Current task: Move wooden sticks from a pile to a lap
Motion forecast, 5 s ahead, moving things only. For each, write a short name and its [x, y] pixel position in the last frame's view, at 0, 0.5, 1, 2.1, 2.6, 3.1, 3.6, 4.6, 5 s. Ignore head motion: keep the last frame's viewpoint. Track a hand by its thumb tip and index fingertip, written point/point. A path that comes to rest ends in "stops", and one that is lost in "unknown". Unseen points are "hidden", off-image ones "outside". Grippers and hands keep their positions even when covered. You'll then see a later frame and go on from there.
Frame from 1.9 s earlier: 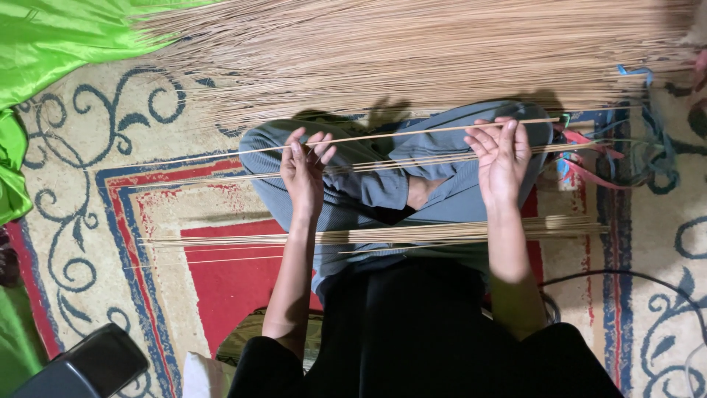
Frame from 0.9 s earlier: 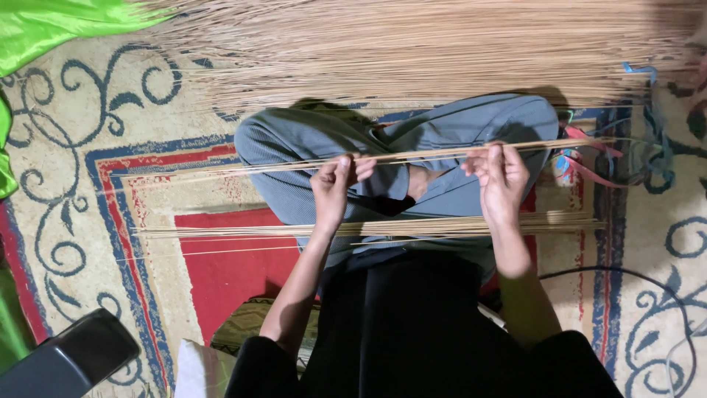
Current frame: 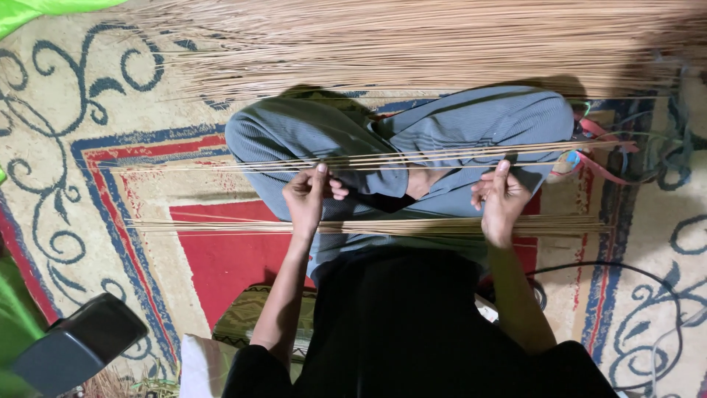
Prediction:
thin wooden stick: hidden hidden hidden [300, 61] [307, 80] [264, 106] [273, 102] [317, 99] [349, 102]
left hand: [323, 165]/[332, 174] [344, 38]/[344, 29] [341, 65]/[363, 48] [362, 53]/[358, 41] [321, 76]/[327, 55] [330, 93]/[345, 82] [345, 91]/[363, 86] [328, 96]/[353, 85] [345, 100]/[369, 103]
right hand: [508, 163]/[483, 179] [480, 34]/[477, 25] [479, 49]/[471, 48] [443, 42]/[468, 55] [496, 61]/[505, 53] [489, 80]/[470, 77] [502, 87]/[476, 85] [495, 95]/[475, 88] [477, 100]/[449, 96]

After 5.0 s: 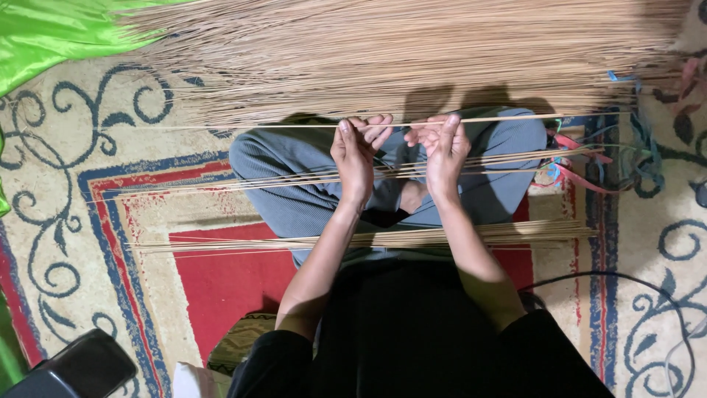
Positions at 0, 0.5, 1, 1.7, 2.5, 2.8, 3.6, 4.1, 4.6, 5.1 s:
thin wooden stick: [345, 126] [342, 129] [352, 126] [399, 128] [396, 129] [377, 138] [295, 147] [279, 153] [288, 148] [339, 145]
left hand: [341, 124]/[362, 126] [350, 124]/[370, 129] [329, 127]/[346, 123] [306, 135]/[327, 130] [285, 135]/[306, 130] [249, 149]/[264, 138] [327, 135]/[330, 123] [368, 136]/[375, 127] [386, 136]/[397, 135] [324, 141]/[338, 138]
right hand: [457, 119]/[433, 118] [465, 117]/[438, 119] [440, 123]/[421, 123] [460, 120]/[439, 121] [465, 120]/[457, 114] [524, 121]/[523, 114] [488, 124]/[480, 119] [460, 126]/[450, 125] [476, 127]/[450, 131] [454, 132]/[441, 130]

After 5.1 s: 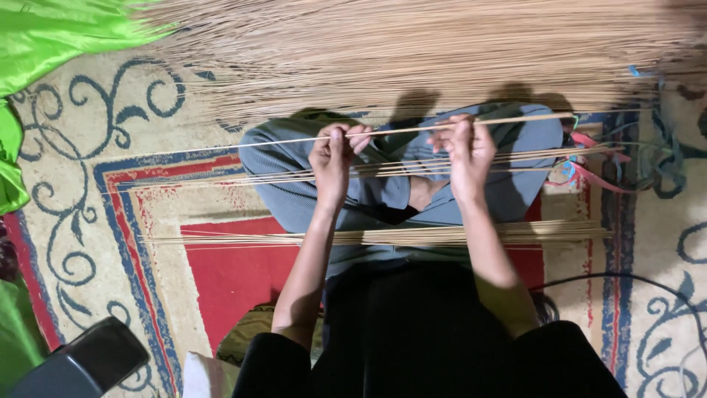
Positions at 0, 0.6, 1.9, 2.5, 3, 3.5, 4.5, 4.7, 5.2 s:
thin wooden stick: [348, 135] [373, 129] [423, 137] [380, 193] [381, 190] hidden hidden hidden hidden
left hand: [333, 131]/[347, 128] [360, 122]/[381, 126] [321, 140]/[349, 142] [359, 192]/[362, 193] [356, 188]/[361, 196] [352, 87]/[355, 88] [358, 83]/[376, 79] [350, 64]/[356, 60] [323, 72]/[306, 86]
right hand: [466, 123]/[453, 121] [450, 123]/[441, 123] [475, 130]/[456, 132] [462, 187]/[451, 190] [463, 185]/[448, 194] [454, 78]/[452, 76] [447, 71]/[449, 69] [473, 71]/[464, 61] [463, 64]/[481, 76]

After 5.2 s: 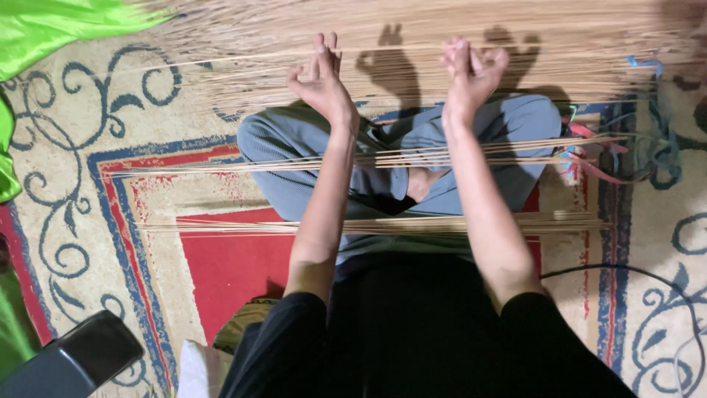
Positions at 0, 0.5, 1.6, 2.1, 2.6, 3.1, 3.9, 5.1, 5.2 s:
thin wooden stick: [315, 51] [304, 105] [261, 97] [269, 118] [316, 113] [327, 114] [393, 118] [396, 123] [396, 126]
left hand: [321, 50]/[303, 67] [330, 102]/[318, 83] [373, 107]/[396, 111] [391, 106]/[412, 109] [341, 110]/[365, 110] [360, 109]/[385, 111] [353, 111]/[377, 116] [307, 117]/[338, 122] [304, 119]/[334, 125]
right hand: [466, 44]/[483, 57] [484, 88]/[471, 89] [470, 104]/[443, 108] [441, 111]/[430, 109] [434, 111]/[413, 112] [451, 111]/[430, 110] [449, 110]/[427, 113] [470, 115]/[454, 119] [470, 117]/[454, 120]

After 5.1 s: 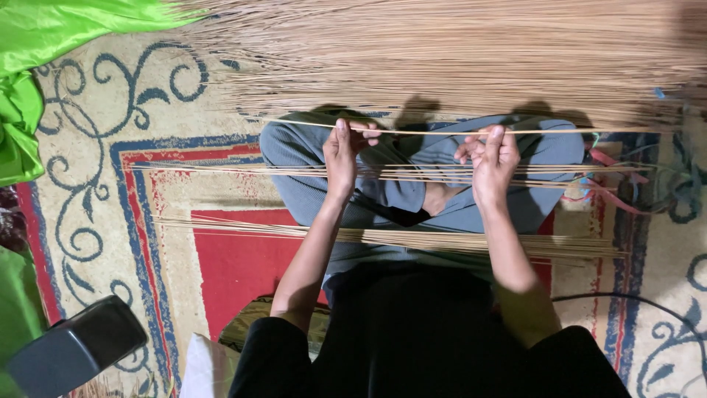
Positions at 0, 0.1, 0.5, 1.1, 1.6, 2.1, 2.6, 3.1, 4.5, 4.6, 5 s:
thin wooden stick: [425, 133] [425, 136] [427, 139] [392, 166] [385, 192] [386, 184] hidden hidden hidden hidden hidden
thin wooden stick: hidden hidden hidden hidden hidden hidden hidden hidden [328, 62] [322, 66] [306, 85]
left hand: [338, 120]/[367, 128] [334, 122]/[363, 130] [307, 126]/[341, 134] [357, 165]/[360, 161] [333, 187]/[339, 193] [332, 179]/[338, 192] [385, 79]/[386, 75] [378, 94]/[385, 85] [366, 62]/[347, 65] [368, 69]/[350, 69] [334, 85]/[338, 76]
right hand: [501, 130]/[483, 133] [500, 132]/[483, 134] [521, 139]/[503, 140] [491, 164]/[484, 162] [516, 190]/[506, 196] [521, 184]/[506, 196] [474, 87]/[480, 74] [475, 93]/[471, 87] [477, 62]/[506, 73] [468, 71]/[500, 77] [531, 78]/[530, 80]

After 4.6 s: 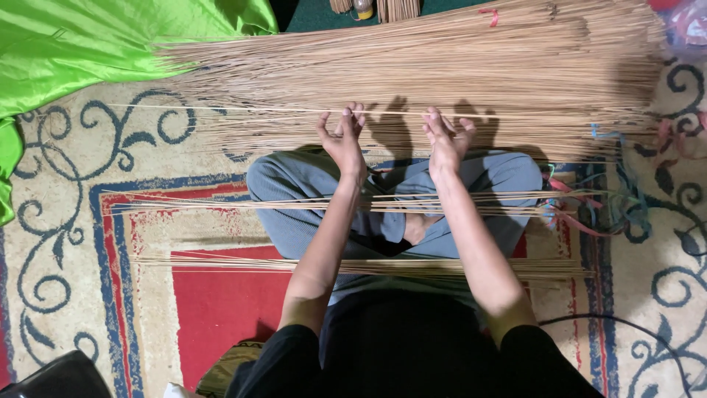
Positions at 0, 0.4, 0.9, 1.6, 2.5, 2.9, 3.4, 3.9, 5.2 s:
thin wooden stick: [304, 111] [289, 126] [254, 142] [264, 140] [263, 131] [293, 144] [351, 148] [381, 152] [405, 152]
left hand: [346, 112]/[329, 113] [315, 126]/[319, 118] [348, 128]/[359, 119] [348, 129]/[369, 131] [386, 135]/[385, 130] [334, 146]/[345, 142] [365, 150]/[380, 149] [354, 152]/[371, 143] [337, 148]/[358, 143]
right hand: [433, 114]/[461, 118] [487, 118]/[486, 120] [459, 121]/[450, 117] [467, 130]/[450, 129] [430, 142]/[431, 139] [449, 141]/[441, 137] [444, 147]/[425, 152] stops

